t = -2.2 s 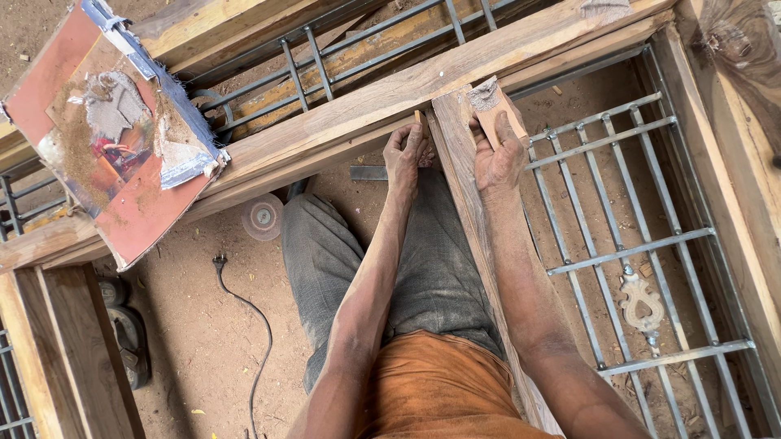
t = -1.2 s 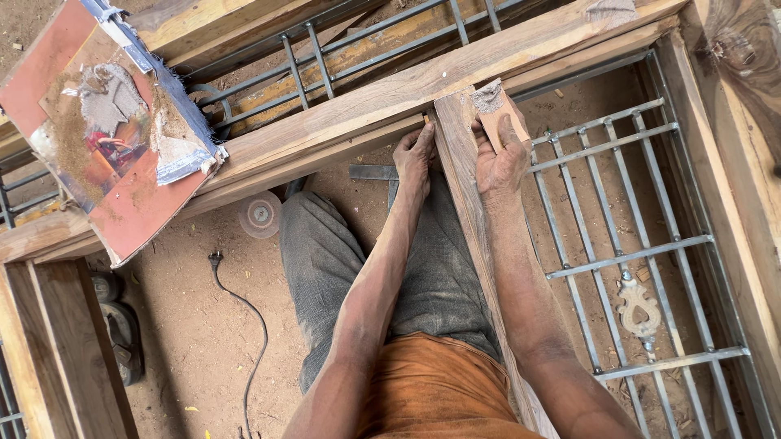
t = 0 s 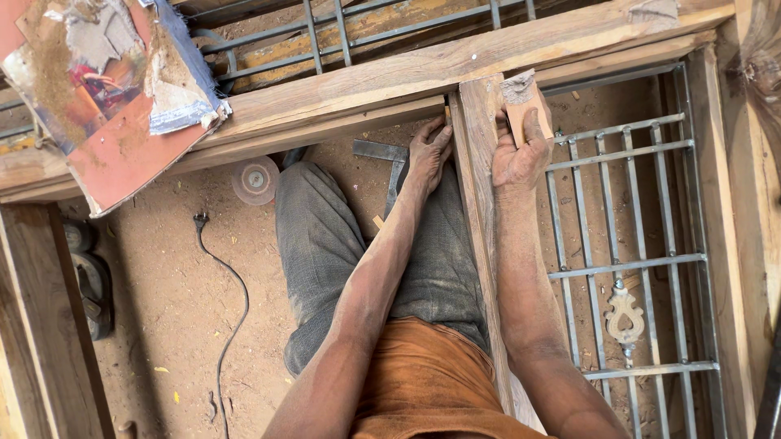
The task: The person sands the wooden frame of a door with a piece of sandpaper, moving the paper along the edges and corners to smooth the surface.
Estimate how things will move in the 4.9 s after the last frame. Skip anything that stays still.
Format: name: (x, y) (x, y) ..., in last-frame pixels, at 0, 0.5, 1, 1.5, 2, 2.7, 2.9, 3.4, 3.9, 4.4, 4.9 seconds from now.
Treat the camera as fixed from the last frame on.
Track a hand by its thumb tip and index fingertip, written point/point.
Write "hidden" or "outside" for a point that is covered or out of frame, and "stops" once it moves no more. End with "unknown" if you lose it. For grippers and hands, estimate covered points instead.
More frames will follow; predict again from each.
small orange scraper with grey putty on its tip: (526, 105) (521, 103) (522, 106) (519, 103) (523, 104) (520, 98) (521, 100) (475, 77) (476, 69) (473, 63) (465, 55)
small wooden wedge: (448, 115) (444, 114) (446, 113) (443, 113) (446, 109) (397, 160) (385, 174) (355, 205) stops
left hand: (448, 129)/(441, 120) (447, 127)/(442, 121) (448, 127)/(442, 115) (444, 124)/(445, 111) (446, 118)/(448, 107) (369, 189)/(363, 194) (374, 190)/(355, 192) (297, 57)/(288, 50) (297, 52)/(290, 55) stops
right hand: (537, 111)/(526, 100) (533, 110)/(528, 93) (534, 112)/(527, 100) (530, 109)/(526, 94) (534, 110)/(528, 96) (532, 104)/(525, 92) (531, 105)/(526, 90) (483, 94)/(475, 73) (501, 99)/(476, 81) (491, 76)/(472, 74) (480, 70)/(467, 66)

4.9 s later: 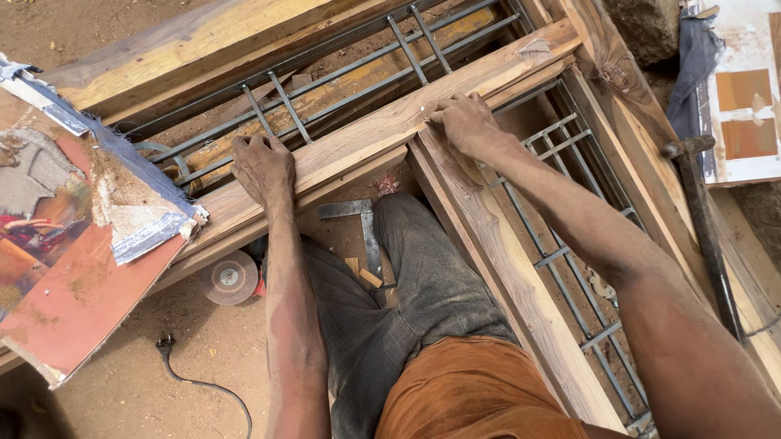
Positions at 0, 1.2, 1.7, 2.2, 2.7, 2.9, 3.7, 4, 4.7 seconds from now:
small orange scraper with grey putty on its tip: (431, 119) (427, 144) (421, 146) (425, 155) (417, 153) (420, 151) (488, 150) (473, 149) (443, 158)
left hand: (276, 140)/(265, 143) (282, 141)/(271, 146) (279, 143)/(277, 156) (282, 144)/(283, 160) (284, 145)/(282, 159) (282, 148)/(281, 161) (276, 147)/(272, 159) (259, 137)/(246, 145) (256, 138)/(248, 147)
right hand: (447, 130)/(433, 128) (440, 190)/(444, 172) (439, 179)/(433, 161) (419, 187)/(423, 178) (418, 192)/(415, 173) (423, 183)/(413, 168) (488, 157)/(486, 140) (471, 162)/(469, 144) (441, 171)/(437, 155)

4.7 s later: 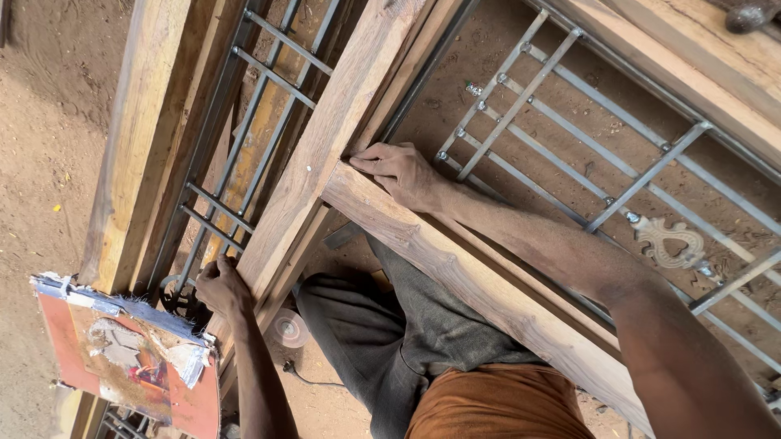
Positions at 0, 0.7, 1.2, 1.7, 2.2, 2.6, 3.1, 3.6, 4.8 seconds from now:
small orange scraper with grey putty on its tip: (362, 161) (374, 151) (407, 175) (377, 180) (415, 166) (375, 171) (367, 186) (360, 179) (402, 184)
left hand: (221, 257)/(227, 262) (226, 261)/(231, 265) (223, 261)/(226, 267) (219, 249)/(224, 255) (223, 261)/(231, 265) (232, 254)/(246, 263) (235, 245)/(248, 257) (233, 244)/(245, 254) (236, 242)/(247, 250)
right hand: (371, 174)/(352, 166) (382, 154)/(363, 154) (415, 181)/(395, 182) (401, 189)/(371, 186) (447, 174)/(406, 182) (395, 177)/(384, 176) (400, 194)/(371, 189) (387, 184)/(364, 183) (424, 200)/(413, 189)

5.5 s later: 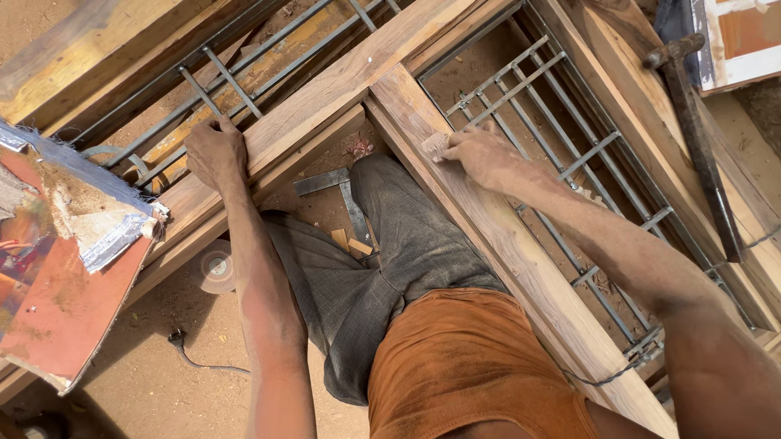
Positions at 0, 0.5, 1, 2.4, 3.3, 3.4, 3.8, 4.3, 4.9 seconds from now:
small orange scraper with grey putty on its tip: (438, 146) (437, 142) (442, 132) (464, 161) (477, 164) (464, 150) (491, 175) (391, 124) (61, 241)
left hand: (223, 118)/(226, 133) (220, 117)/(224, 131) (219, 112)/(223, 129) (227, 115)/(228, 129) (235, 119)/(235, 133) (235, 118)/(235, 130) (241, 119)/(243, 131) (235, 118)/(236, 130) (196, 142)/(196, 149)
right hand: (458, 170)/(439, 163) (455, 161)/(436, 153) (459, 154)/(440, 148) (460, 185)/(460, 159) (502, 183)/(473, 177) (485, 169)/(463, 163) (515, 194)/(490, 185) (392, 136)/(375, 112) (79, 240)/(42, 233)

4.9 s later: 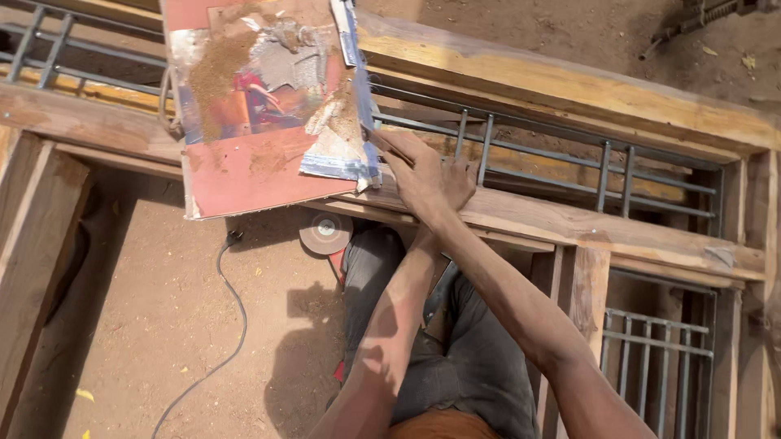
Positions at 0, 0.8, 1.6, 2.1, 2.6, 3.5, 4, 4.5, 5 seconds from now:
small orange scraper with grey putty on its tip: (386, 145) (776, 269) (754, 259) (723, 113) (691, 117) (734, 125) (702, 119) (708, 118) (732, 106)
left hand: (473, 163)/(463, 164) (486, 172)/(471, 177) (486, 174)/(472, 178) (491, 172)/(475, 177) (494, 171)/(478, 178) (493, 173)/(477, 180) (490, 175)/(474, 183) (492, 175)/(476, 182) (495, 173)/(480, 181)
right hand: (394, 154)/(385, 131) outside (760, 270)/(749, 249) (704, 130)/(731, 110) (674, 143)/(694, 117) (765, 129)/(727, 119) (674, 143)/(699, 120) (716, 132)/(713, 114) (737, 131)/(736, 110)

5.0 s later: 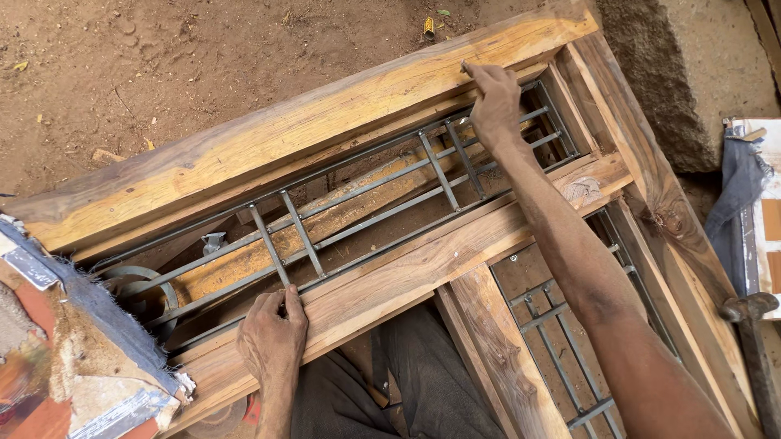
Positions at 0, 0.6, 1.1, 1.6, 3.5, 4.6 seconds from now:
small orange scraper with grey putty on its tip: (466, 68) (450, 84) (496, 86) (460, 89) (559, 388) (481, 125)
left hand: (291, 291)/(287, 299) (291, 292)/(287, 303) (292, 294)/(285, 306) (292, 293)/(287, 305) (367, 269)/(355, 272) (298, 282)/(283, 293)
right hand: (484, 89)/(471, 69) (489, 86)/(456, 90) (526, 81)/(493, 79) (489, 117)/(461, 97) (559, 415)/(560, 391) (475, 139)/(482, 120)

